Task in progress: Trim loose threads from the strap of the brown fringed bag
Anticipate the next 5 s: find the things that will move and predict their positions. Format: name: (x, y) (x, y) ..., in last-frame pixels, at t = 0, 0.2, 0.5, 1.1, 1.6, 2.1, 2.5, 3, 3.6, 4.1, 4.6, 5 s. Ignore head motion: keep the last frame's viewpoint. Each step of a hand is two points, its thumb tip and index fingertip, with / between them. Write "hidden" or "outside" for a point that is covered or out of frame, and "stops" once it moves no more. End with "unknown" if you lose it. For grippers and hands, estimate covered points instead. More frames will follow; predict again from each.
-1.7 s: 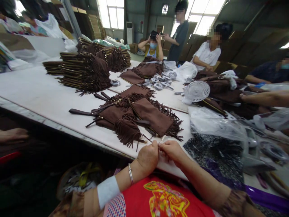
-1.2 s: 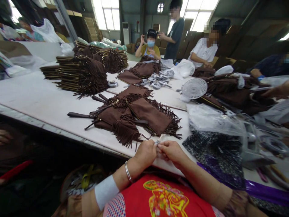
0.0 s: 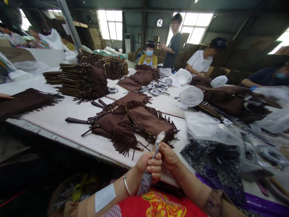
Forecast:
long clear plastic strap sleeve: (150, 166) (151, 165) (157, 164) (181, 162) (188, 164) stops
left hand: (158, 155)/(156, 158) (158, 152)/(157, 158) (166, 162)/(164, 158) (153, 157)/(155, 159) (160, 151)/(159, 155) (165, 144)/(163, 151) (167, 144)/(164, 149) (167, 141)/(165, 145) (167, 143)/(163, 147) (166, 144)/(162, 148) (165, 144)/(162, 148) (161, 143)/(161, 145)
right hand: (158, 146)/(158, 149) (157, 148)/(157, 149) (160, 146)/(157, 151) (175, 146)/(177, 143) (162, 145)/(160, 151) (161, 147)/(163, 152) (163, 147)/(163, 151) (162, 147)/(163, 151) (217, 132)/(212, 130) (202, 134)/(204, 134) (209, 136)/(204, 135) (202, 134)/(201, 139)

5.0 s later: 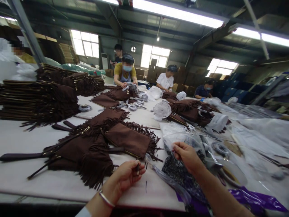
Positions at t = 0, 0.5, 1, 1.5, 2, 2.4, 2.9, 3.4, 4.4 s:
small white tissue piece: (171, 143) (158, 156) (143, 171) (145, 173) (144, 172) (144, 173) (142, 172) (140, 171) (139, 169)
left hand: (140, 162)/(140, 164) (136, 162)/(139, 165) (140, 164)/(140, 167) (140, 163)/(140, 165) (142, 155)/(144, 157) (143, 157)/(143, 160) (142, 161)/(139, 168) (136, 168)/(135, 171) (144, 158)/(143, 168)

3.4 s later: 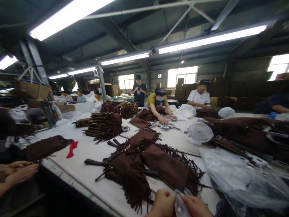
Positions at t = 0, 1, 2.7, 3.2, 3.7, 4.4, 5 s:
small white tissue piece: (180, 204) (178, 200) (177, 193) (178, 192) (177, 192) (177, 196) hidden
left hand: (175, 197)/(174, 201) (183, 187)/(183, 201) (175, 191)/(175, 201) (179, 193)/(178, 201) (178, 193)/(178, 203) (176, 197)/(177, 206) (171, 206)/(174, 208)
right hand: (180, 194)/(183, 208) (184, 196)/(184, 202) (177, 195)/(180, 198) (267, 202)/(258, 189) outside outside (173, 196)/(180, 206)

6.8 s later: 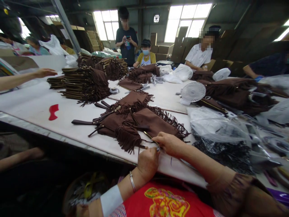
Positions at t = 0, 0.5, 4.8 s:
left hand: (157, 152)/(156, 154) (155, 146)/(156, 152) unknown
right hand: (161, 145)/(152, 141) (157, 144)/(156, 146) (179, 153)/(173, 155)

